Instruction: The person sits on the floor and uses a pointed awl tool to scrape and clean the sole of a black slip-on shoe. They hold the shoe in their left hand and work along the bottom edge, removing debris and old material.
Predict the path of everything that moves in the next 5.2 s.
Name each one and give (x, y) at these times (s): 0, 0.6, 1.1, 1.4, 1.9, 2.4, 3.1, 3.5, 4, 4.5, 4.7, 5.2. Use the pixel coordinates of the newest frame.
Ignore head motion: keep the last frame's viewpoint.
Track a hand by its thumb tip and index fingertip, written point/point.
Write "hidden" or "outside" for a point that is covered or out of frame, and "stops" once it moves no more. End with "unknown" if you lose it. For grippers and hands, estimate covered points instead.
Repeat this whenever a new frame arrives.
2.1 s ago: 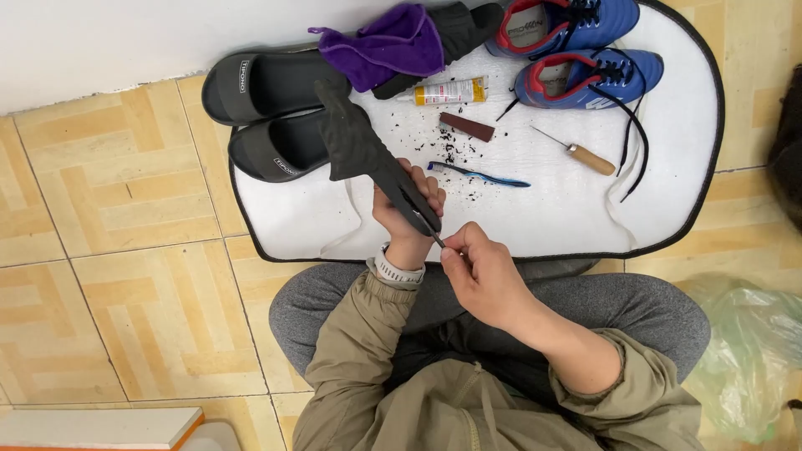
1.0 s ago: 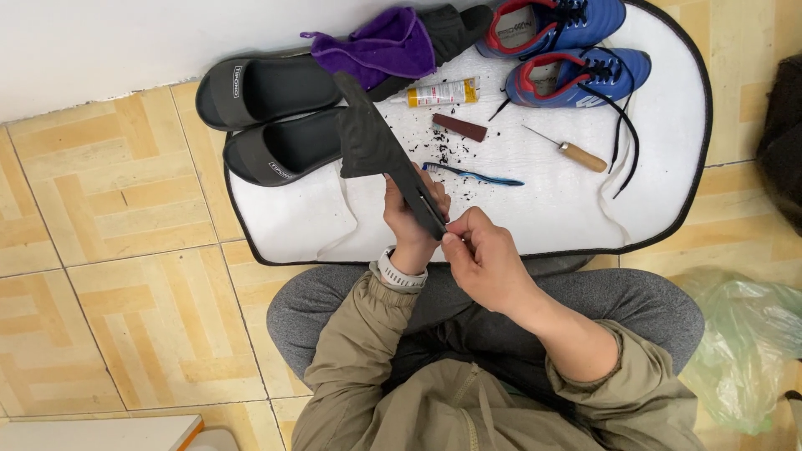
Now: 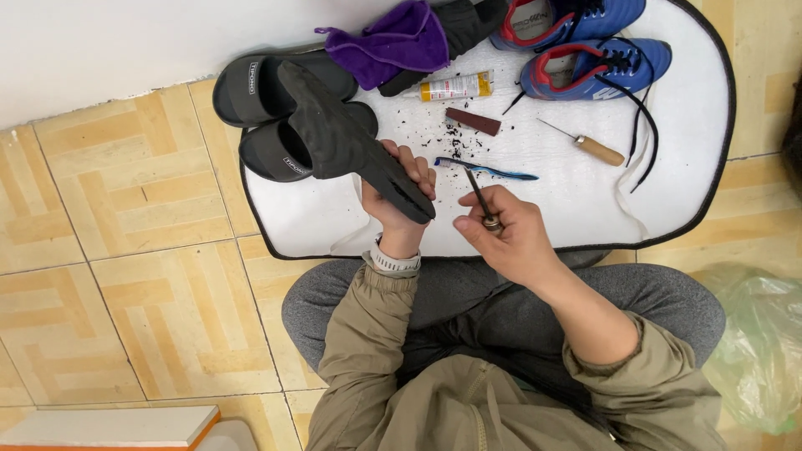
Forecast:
black textured slip-on sandal: (351, 144) (390, 144) (399, 145) (403, 146) (396, 146) (402, 143) (425, 146) (421, 144) (382, 128) (383, 138) (378, 139) (347, 135)
wooden-handled scraping awl with thick shaft: (487, 214) (470, 207) (468, 195) (465, 197) (480, 212) (483, 204) (529, 155) (480, 182) (491, 175) (453, 212) (452, 219) (456, 221)
left hand: (367, 160)/(389, 155) (393, 161)/(422, 162) (401, 169)/(427, 174) (403, 169)/(428, 174) (391, 161)/(430, 183) (403, 164)/(428, 176) (424, 169)/(453, 191) (415, 157)/(455, 172) (376, 144)/(406, 161) (379, 156)/(411, 163) (373, 159)/(407, 165) (350, 154)/(382, 158)
right hand: (459, 218)/(465, 205) (455, 194)/(454, 205) (458, 191)/(463, 205) (456, 196)/(467, 206) (463, 218)/(457, 199) (458, 200)/(464, 197) (509, 144)/(498, 137) (454, 177)/(458, 175) (473, 172)/(460, 163) (454, 219)/(454, 213) (449, 226)/(444, 211) (454, 230)/(454, 188)

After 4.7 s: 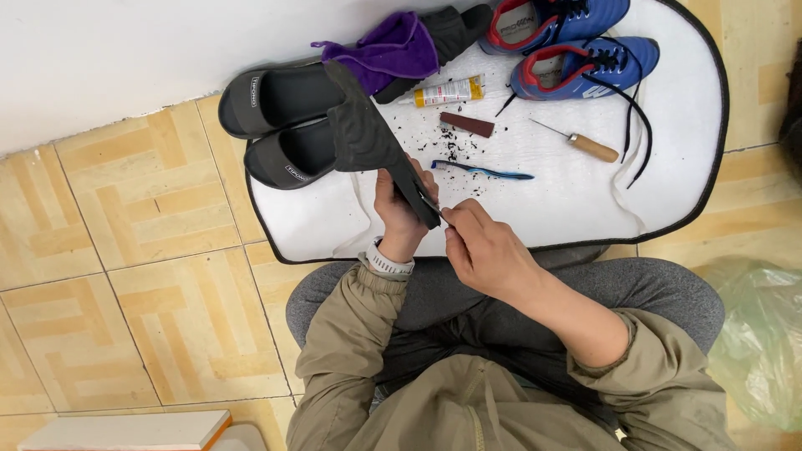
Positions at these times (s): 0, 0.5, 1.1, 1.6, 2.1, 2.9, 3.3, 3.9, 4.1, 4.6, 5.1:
black textured slip-on sandal: (377, 145) (348, 142) (332, 144) (348, 148) (342, 149) (350, 149) (352, 150) (350, 150) (344, 153) (364, 149) (369, 150)
wooden-handled scraping awl with thick shaft: (449, 220) (454, 222) (439, 235) (438, 238) (438, 240) (442, 244) (439, 241) (439, 245) (440, 247) (443, 237) (447, 233)
left hand: (373, 165)/(407, 170) (351, 160)/(382, 163) (334, 162)/(367, 164) (355, 165)/(384, 164) (348, 164)/(378, 163) (364, 165)/(384, 162) (361, 168)/(387, 165) (361, 168)/(384, 163) (360, 171)/(382, 164) (370, 165)/(397, 163) (370, 170)/(407, 178)
right hand: (446, 227)/(441, 213) (452, 231)/(451, 190) (436, 246)/(439, 225) (435, 249)/(437, 229) (438, 251)/(442, 236) (446, 255)/(444, 240) (442, 250)/(441, 236) (443, 253)/(441, 241) (443, 258)/(441, 246) (446, 247)/(447, 236) (446, 243)/(452, 230)

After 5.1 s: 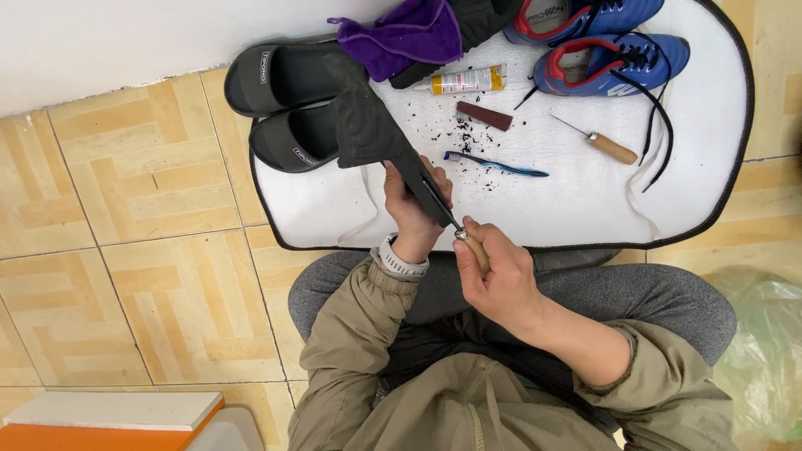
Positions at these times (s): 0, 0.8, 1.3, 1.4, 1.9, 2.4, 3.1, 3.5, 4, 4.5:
black textured slip-on sandal: (381, 139) (362, 134) (371, 136) (381, 138) (371, 135) (369, 132) (378, 135) (383, 135) (369, 132) (392, 132)
left hand: (381, 161)/(420, 171) (362, 155)/(396, 159) (370, 155)/(405, 161) (380, 159)/(416, 167) (368, 152)/(405, 162) (366, 150)/(402, 160) (373, 154)/(413, 166) (377, 154)/(413, 163) (364, 151)/(402, 157) (388, 155)/(424, 171)
right hand: (459, 242)/(466, 228) (457, 256)/(467, 243) (458, 253)/(466, 240) (462, 251)/(467, 238) (460, 253)/(466, 241) (460, 248)/(461, 239) (458, 242)/(459, 231) (457, 242)/(456, 233) (458, 251)/(456, 242) (458, 234)/(455, 225)

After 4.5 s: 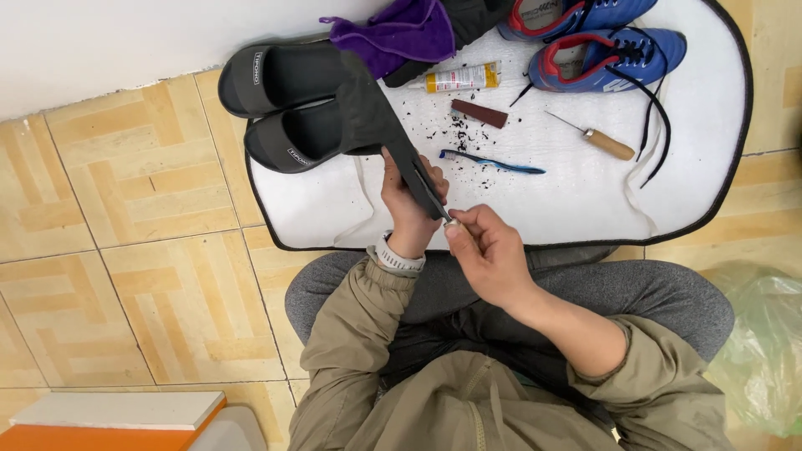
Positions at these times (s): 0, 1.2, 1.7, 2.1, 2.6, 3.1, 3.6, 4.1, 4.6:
wooden-handled scraping awl with thick shaft: (450, 222) (450, 222) (456, 225) (457, 215) (457, 215) (458, 219) (461, 208) (461, 223) (459, 210)
left hand: (381, 154)/(417, 169) (374, 150)/(415, 170) (367, 143)/(395, 159) (382, 144)/(408, 164) (374, 134)/(397, 151) (368, 136)/(398, 154) (379, 131)/(404, 147) (372, 131)/(398, 146) (382, 139)/(405, 153)
right hand: (452, 231)/(449, 222) (451, 229)/(447, 223) (455, 232)/(458, 225) (453, 221)/(463, 212) (451, 223)/(461, 214) (454, 228)/(463, 214) (456, 214)/(465, 204) (457, 234)/(466, 224) (456, 218)/(464, 211)

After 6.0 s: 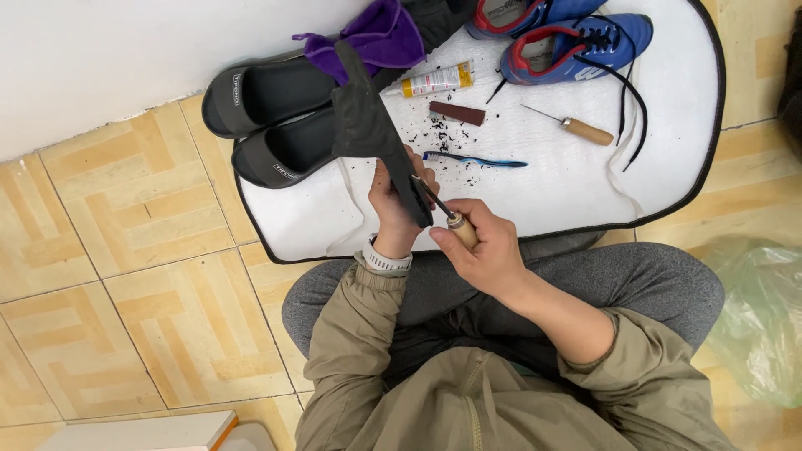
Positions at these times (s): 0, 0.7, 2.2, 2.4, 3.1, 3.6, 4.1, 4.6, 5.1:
black textured slip-on sandal: (376, 135) (398, 138) (419, 136) (421, 139) (426, 139) (385, 133) (351, 133) (365, 137) (358, 141)
wooden-handled scraping awl with thick shaft: (451, 215) (459, 201) (482, 198) (483, 199) (486, 186) (485, 204) (473, 230) (470, 230) (472, 236)
left hand: (376, 154)/(405, 160) (390, 162)/(424, 179) (454, 195)/(444, 158) (451, 195)/(448, 159) (447, 193)/(455, 157) (408, 184)/(416, 142) (379, 179)/(388, 142) (383, 183)/(402, 144) (376, 185)/(387, 128)
right hand: (435, 228)/(447, 208) (447, 201)/(450, 201) (472, 200)/(474, 195) (474, 198)/(475, 200) (470, 191)/(474, 201) (497, 209)/(494, 199) (474, 239)/(482, 227) (476, 237)/(480, 228) (475, 244)/(482, 234)

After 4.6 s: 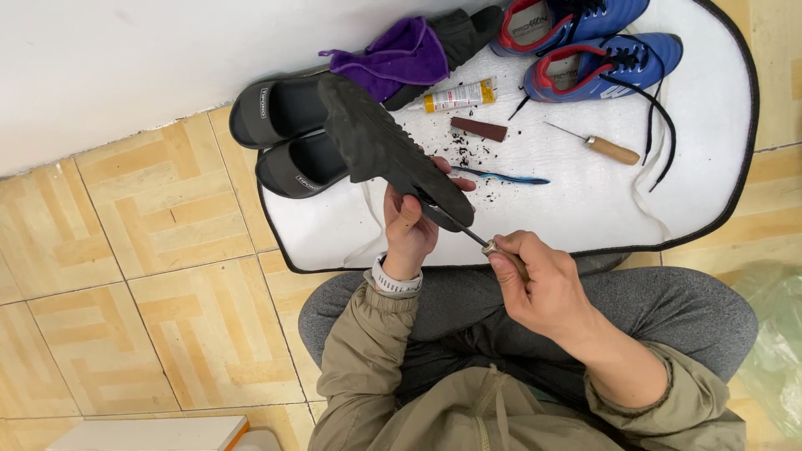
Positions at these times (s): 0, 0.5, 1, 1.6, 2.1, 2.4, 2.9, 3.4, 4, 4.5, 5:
black textured slip-on sandal: (387, 153) (380, 156) (384, 161) (383, 165) (376, 162) (386, 162) (388, 157) (384, 155) (393, 157) (390, 158) (374, 171)
wooden-handled scraping awl with thick shaft: (487, 247) (490, 254) (474, 246) (464, 247) (466, 253) (459, 244) (462, 245) (460, 243) (457, 235) (459, 236) (460, 252)
left hand: (403, 198)/(423, 160) (396, 200)/(409, 144) (368, 192)/(422, 163) (374, 192)/(414, 165) (364, 191)/(419, 182) (375, 192)/(431, 186) (377, 185)/(429, 184) (384, 174)/(402, 174) (393, 175)/(407, 182) (389, 177)/(404, 180) (358, 166)/(404, 151)
right hand: (494, 254)/(498, 245) (493, 262)/(500, 252) (475, 254)/(483, 246) (465, 255)/(473, 248) (465, 260)/(473, 256) (461, 252)/(467, 247) (463, 252)/(470, 249) (455, 250)/(467, 244) (455, 244)/(468, 239) (457, 243)/(470, 235) (450, 257)/(466, 244)

